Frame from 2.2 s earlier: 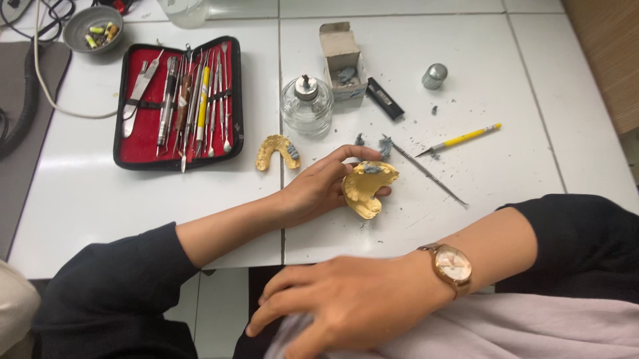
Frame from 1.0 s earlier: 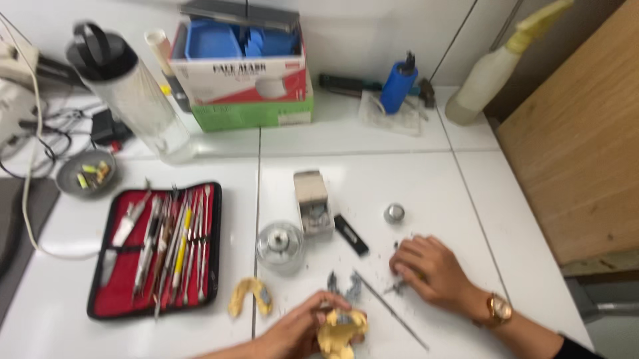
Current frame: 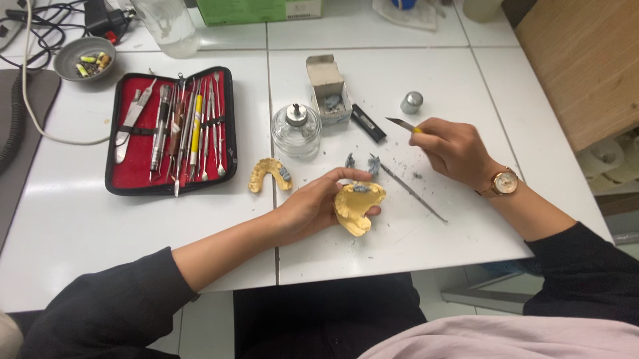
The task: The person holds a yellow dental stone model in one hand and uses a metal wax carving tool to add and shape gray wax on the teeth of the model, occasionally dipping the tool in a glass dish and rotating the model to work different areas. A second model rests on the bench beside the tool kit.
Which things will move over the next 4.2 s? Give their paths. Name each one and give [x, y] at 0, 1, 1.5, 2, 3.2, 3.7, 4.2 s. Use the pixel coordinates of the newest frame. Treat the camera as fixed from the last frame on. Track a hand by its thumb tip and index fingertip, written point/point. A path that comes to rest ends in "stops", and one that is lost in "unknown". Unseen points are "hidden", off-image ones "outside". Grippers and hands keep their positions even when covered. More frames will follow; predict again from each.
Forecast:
yellow-handled wax carving knife: [417, 130] [497, 53] [488, 78] [430, 139] [414, 147] [407, 149] [408, 149]
right hand: [415, 132]/[411, 133] [447, 48]/[489, 24] [489, 74]/[450, 85] [427, 142]/[414, 137] [400, 154]/[389, 149] [396, 158]/[388, 151] [392, 157]/[388, 146]

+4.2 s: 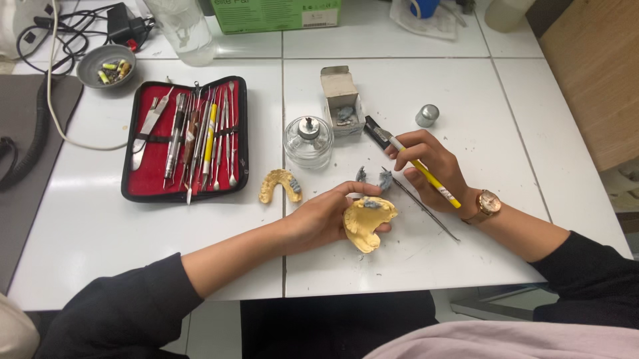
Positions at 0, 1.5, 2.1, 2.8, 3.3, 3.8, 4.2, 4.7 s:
yellow upper-jaw dental stone model with gray wax: [367, 222] [363, 223] [362, 229] [362, 230] [360, 231] [360, 235] stops
yellow-handled wax carving knife: [420, 168] [437, 217] [441, 203] [434, 203] [444, 237] [436, 250] [437, 252] [442, 256]
left hand: [352, 184]/[383, 192] [348, 196]/[375, 194] [343, 204]/[371, 200] [345, 207]/[371, 201] [346, 202]/[374, 200] [346, 213]/[373, 203] [347, 211]/[374, 203] [349, 219]/[374, 205]
right hand: [404, 170]/[400, 158] [395, 205]/[408, 200] [402, 190]/[412, 184] [397, 194]/[404, 185] [394, 225]/[410, 220] [383, 233]/[411, 234] [383, 233]/[410, 235] [385, 233]/[414, 240]

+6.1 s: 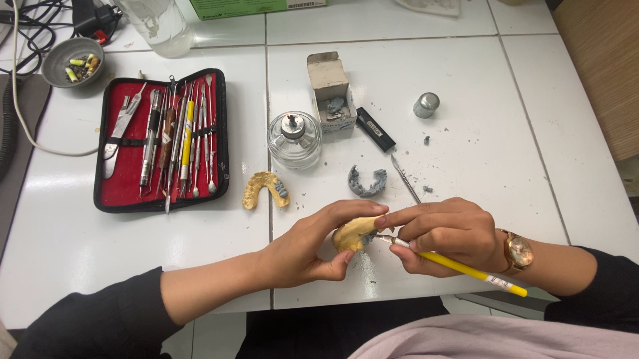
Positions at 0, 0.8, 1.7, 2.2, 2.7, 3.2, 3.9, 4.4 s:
left hand: [348, 258]/[375, 209] [340, 259]/[379, 214] [338, 257]/[377, 213] [344, 258]/[374, 211] [348, 258]/[374, 207] [341, 241]/[366, 196] [349, 218]/[372, 197] [362, 264]/[372, 197]
right hand: [394, 246]/[421, 249] [394, 252]/[417, 253] [392, 252]/[416, 252] [395, 249]/[421, 254] [389, 248]/[425, 259] [390, 237]/[415, 243] [383, 241]/[413, 246] [381, 228]/[407, 237]

